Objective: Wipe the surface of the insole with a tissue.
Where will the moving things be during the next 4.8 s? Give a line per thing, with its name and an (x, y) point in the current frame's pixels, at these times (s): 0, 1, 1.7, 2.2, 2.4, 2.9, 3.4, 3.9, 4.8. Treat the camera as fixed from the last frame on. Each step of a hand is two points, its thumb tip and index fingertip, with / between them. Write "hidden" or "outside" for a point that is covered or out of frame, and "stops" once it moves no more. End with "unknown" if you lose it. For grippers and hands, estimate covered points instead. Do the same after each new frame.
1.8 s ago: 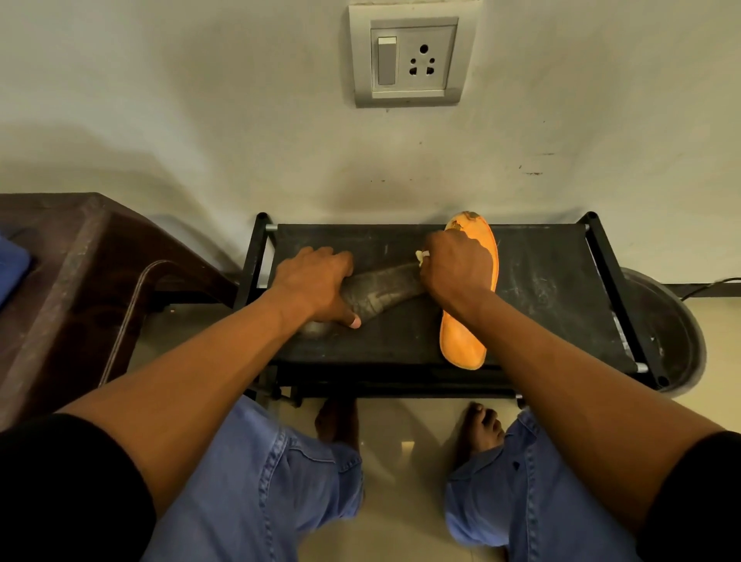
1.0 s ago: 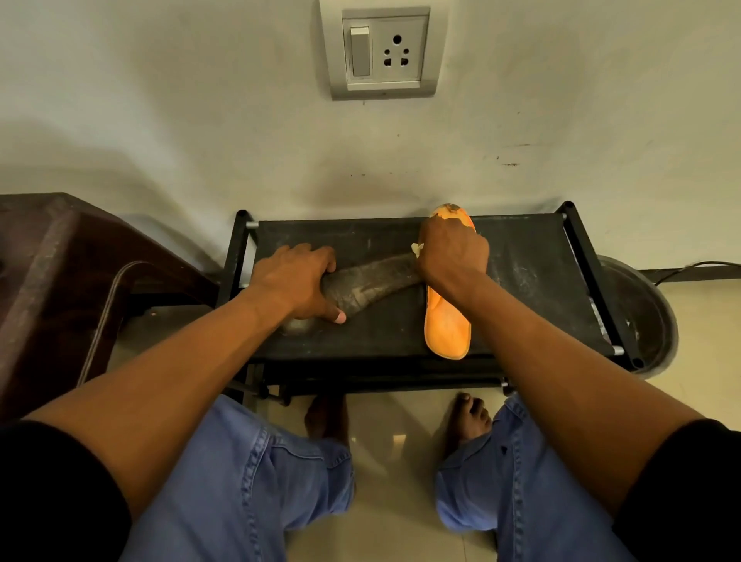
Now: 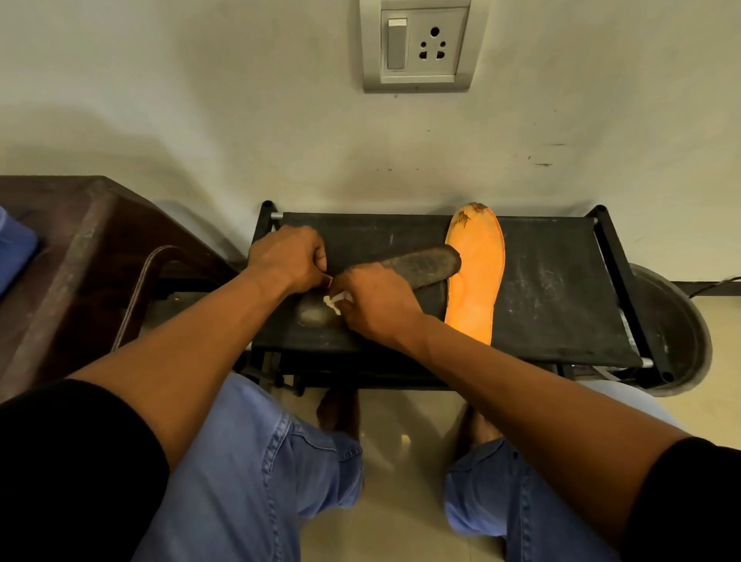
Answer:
orange insole with dark underside: (382, 280) (384, 280) (372, 285) (385, 279) (381, 284) (394, 256) (359, 292) (350, 290) (350, 290)
orange insole: (474, 278) (474, 278) (474, 278) (474, 278) (474, 278) (474, 278) (474, 278) (475, 280) (436, 279)
crumpled tissue: (336, 301) (335, 300) (435, 251) (433, 250) (450, 237) (530, 206) (485, 246) (512, 217) (465, 259)
left hand: (331, 279)/(320, 271) (327, 276)/(324, 273) (346, 282)/(346, 265) (384, 296)/(380, 250) (381, 262)/(387, 251) (369, 251)/(376, 246) (319, 298)/(336, 301) (513, 300)/(452, 270) (454, 304)/(429, 254)
right hand: (340, 301)/(336, 298) (337, 292)/(340, 288) (438, 242)/(443, 235) (435, 245)/(438, 243) (444, 230)/(451, 232) (526, 201)/(524, 211) (486, 244)/(489, 228) (520, 226)/(521, 214) (477, 257)/(470, 243)

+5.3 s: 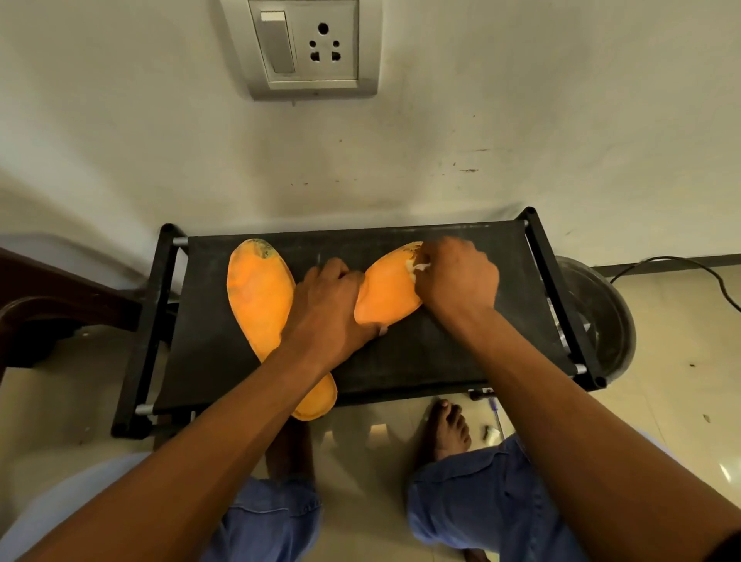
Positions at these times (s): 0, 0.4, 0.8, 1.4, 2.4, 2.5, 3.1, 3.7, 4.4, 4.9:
crumpled tissue: (417, 265) (371, 297) (405, 279) (424, 253) (409, 285) (425, 270) (435, 279) (427, 282) (386, 272) (395, 258)
left hand: (388, 330)/(363, 276) (386, 326)/(364, 291) (386, 330)/(372, 260) (388, 324)/(374, 259) (388, 325)/(376, 260) (387, 326)/(375, 260) (384, 325)/(372, 262) (385, 328)/(374, 265) (381, 332)/(356, 273) (363, 341)/(347, 282)
right hand: (431, 270)/(422, 256) (374, 291)/(371, 287) (415, 278)/(408, 267) (435, 249)/(430, 248) (416, 283)/(420, 279) (438, 270)/(437, 265) (445, 273)/(448, 275) (439, 281)/(441, 271) (395, 270)/(390, 267) (404, 257)/(400, 252)

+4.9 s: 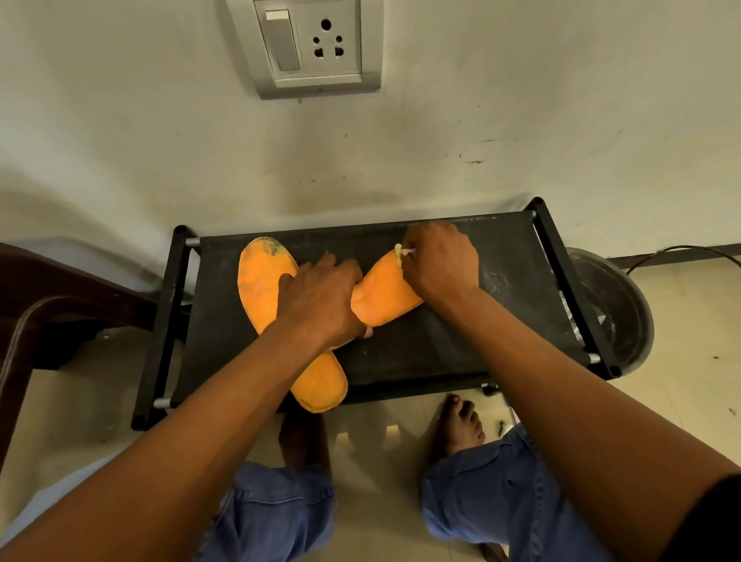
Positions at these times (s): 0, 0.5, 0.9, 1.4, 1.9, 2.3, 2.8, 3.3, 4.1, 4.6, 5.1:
orange insole: (386, 291) (385, 291) (393, 286) (398, 282) stops
crumpled tissue: (403, 251) (400, 255) (370, 275) (418, 246) (391, 262) (372, 281) (368, 302) (390, 297) (392, 293) (424, 258) (428, 253)
left hand: (373, 334)/(356, 276) (369, 337)/(343, 293) (378, 319)/(352, 301) (382, 329)/(357, 286) (375, 334)/(350, 310) stops
right hand: (412, 250)/(408, 245) (411, 255)/(407, 244) (376, 274)/(376, 271) (427, 249)/(423, 240) (402, 260)/(401, 253) (377, 276)/(381, 270) (378, 301)/(382, 288) (395, 296)/(396, 288) (400, 295)/(399, 280) (437, 261)/(435, 252) (442, 254)/(443, 241)

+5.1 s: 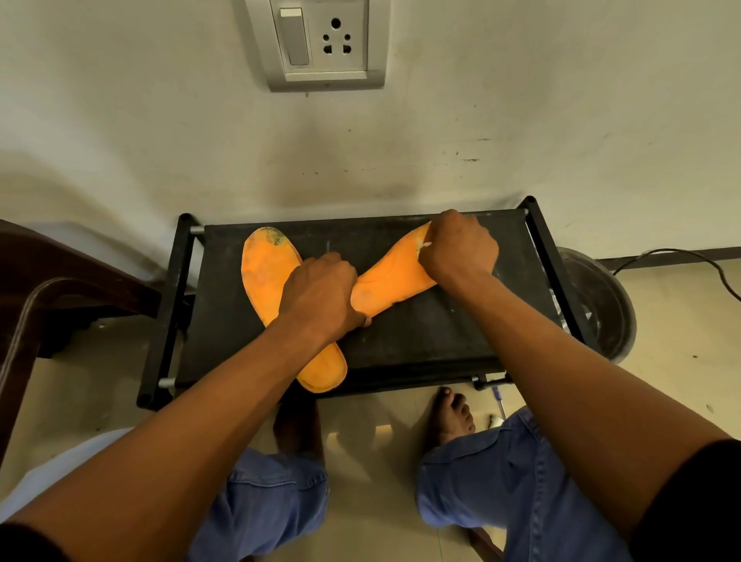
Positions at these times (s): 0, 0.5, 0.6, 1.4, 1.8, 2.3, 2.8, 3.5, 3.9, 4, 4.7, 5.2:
crumpled tissue: (425, 246) (386, 262) (396, 256) (375, 275) (354, 294) (351, 304) (350, 309) (358, 308) (368, 294) (347, 298) (416, 260) (454, 242)
left hand: (373, 323)/(350, 294) (371, 323)/(348, 294) (367, 330)/(349, 289) (342, 329)/(349, 279) (345, 331)/(348, 284) (346, 328)/(343, 289) (346, 327)/(345, 291) (346, 327)/(351, 282) (344, 331)/(347, 287) (343, 329)/(335, 301) (380, 297)/(362, 270) (431, 294)/(401, 222)
right hand: (438, 247)/(439, 235) (396, 260)/(397, 252) (406, 254)/(408, 243) (378, 277)/(382, 264) (358, 289)/(364, 280) (350, 298)/(357, 286) (349, 306)/(356, 290) (361, 300)/(367, 284) (374, 286)/(378, 274) (348, 293)/(353, 289) (407, 254)/(417, 237) (447, 238)/(459, 224)

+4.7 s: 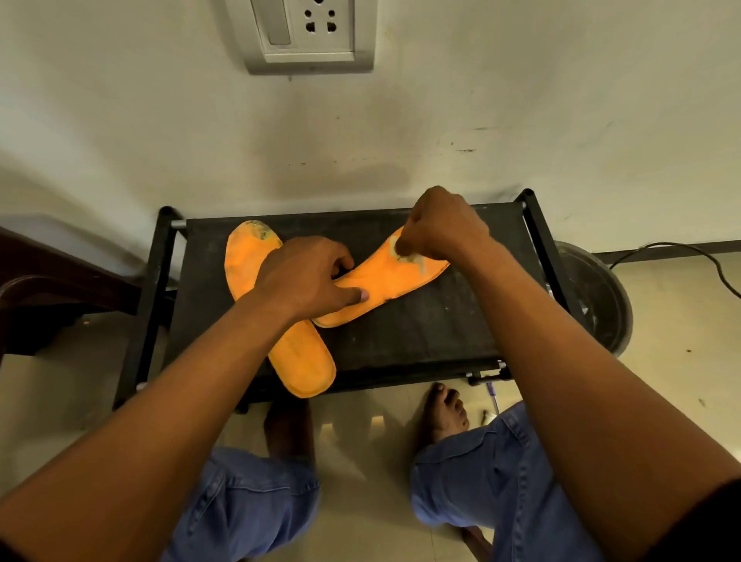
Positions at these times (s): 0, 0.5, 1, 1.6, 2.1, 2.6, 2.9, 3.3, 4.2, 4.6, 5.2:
orange insole: (384, 275) (387, 268) (386, 268) (331, 248) (336, 274) (348, 265) (356, 274) (363, 279) stops
crumpled tissue: (409, 256) (449, 236) (444, 219) (409, 221) (392, 256) (391, 250) (349, 270) (423, 237) (391, 244) (420, 233) (422, 237)
left hand: (371, 295)/(352, 267) (424, 291)/(393, 216) (384, 231)/(383, 236) (334, 283)/(332, 275) (337, 298)/(334, 231) (361, 297)/(348, 248) (368, 318)/(344, 272) (370, 321)/(348, 259) stops
right hand: (400, 249)/(410, 232) (442, 233)/(454, 218) (440, 216)/(449, 206) (400, 218)/(412, 211) (402, 251)/(405, 239) (401, 249)/(400, 234) (351, 270)/(352, 266) (440, 243)/(438, 232) (406, 245)/(403, 243) (434, 240)/(430, 232) (431, 242)/(431, 231)

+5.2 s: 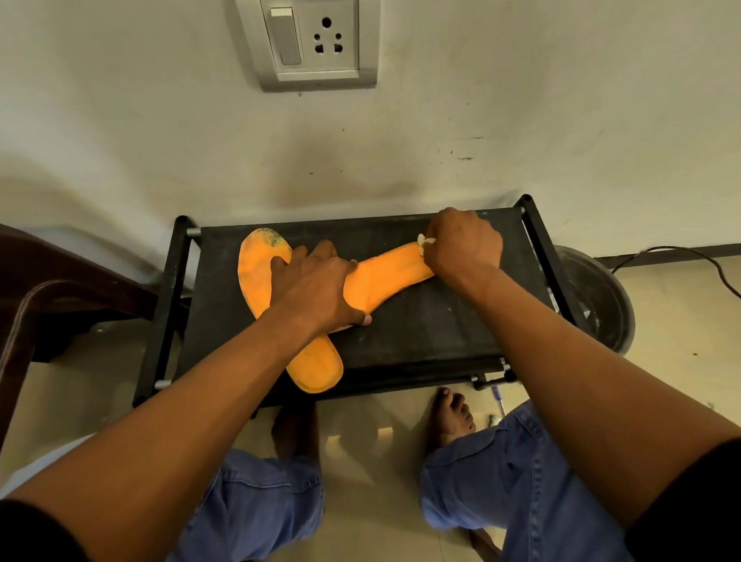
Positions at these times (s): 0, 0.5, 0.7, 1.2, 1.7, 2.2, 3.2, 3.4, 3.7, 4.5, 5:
crumpled tissue: (425, 241) (393, 275) (430, 256) (433, 259) (431, 249) (405, 250) (353, 294) (388, 276) (377, 290) (375, 288) (372, 294)
left hand: (374, 321)/(357, 259) (373, 319)/(357, 262) (375, 319)/(356, 259) (374, 320)/(356, 259) (373, 320)/(355, 257) (374, 321)/(355, 265) (369, 317)/(348, 280) (373, 322)/(355, 268) (373, 321)/(354, 273) (362, 331)/(355, 267) (363, 332)/(355, 274)
right hand: (434, 245)/(434, 236) (406, 270)/(402, 267) (446, 263)/(440, 257) (451, 262)/(447, 251) (447, 259)/(441, 252) (420, 259)/(415, 247) (361, 290)/(364, 286) (395, 275)/(396, 259) (380, 285)/(375, 270) (382, 282)/(381, 262) (374, 291)/(364, 274)

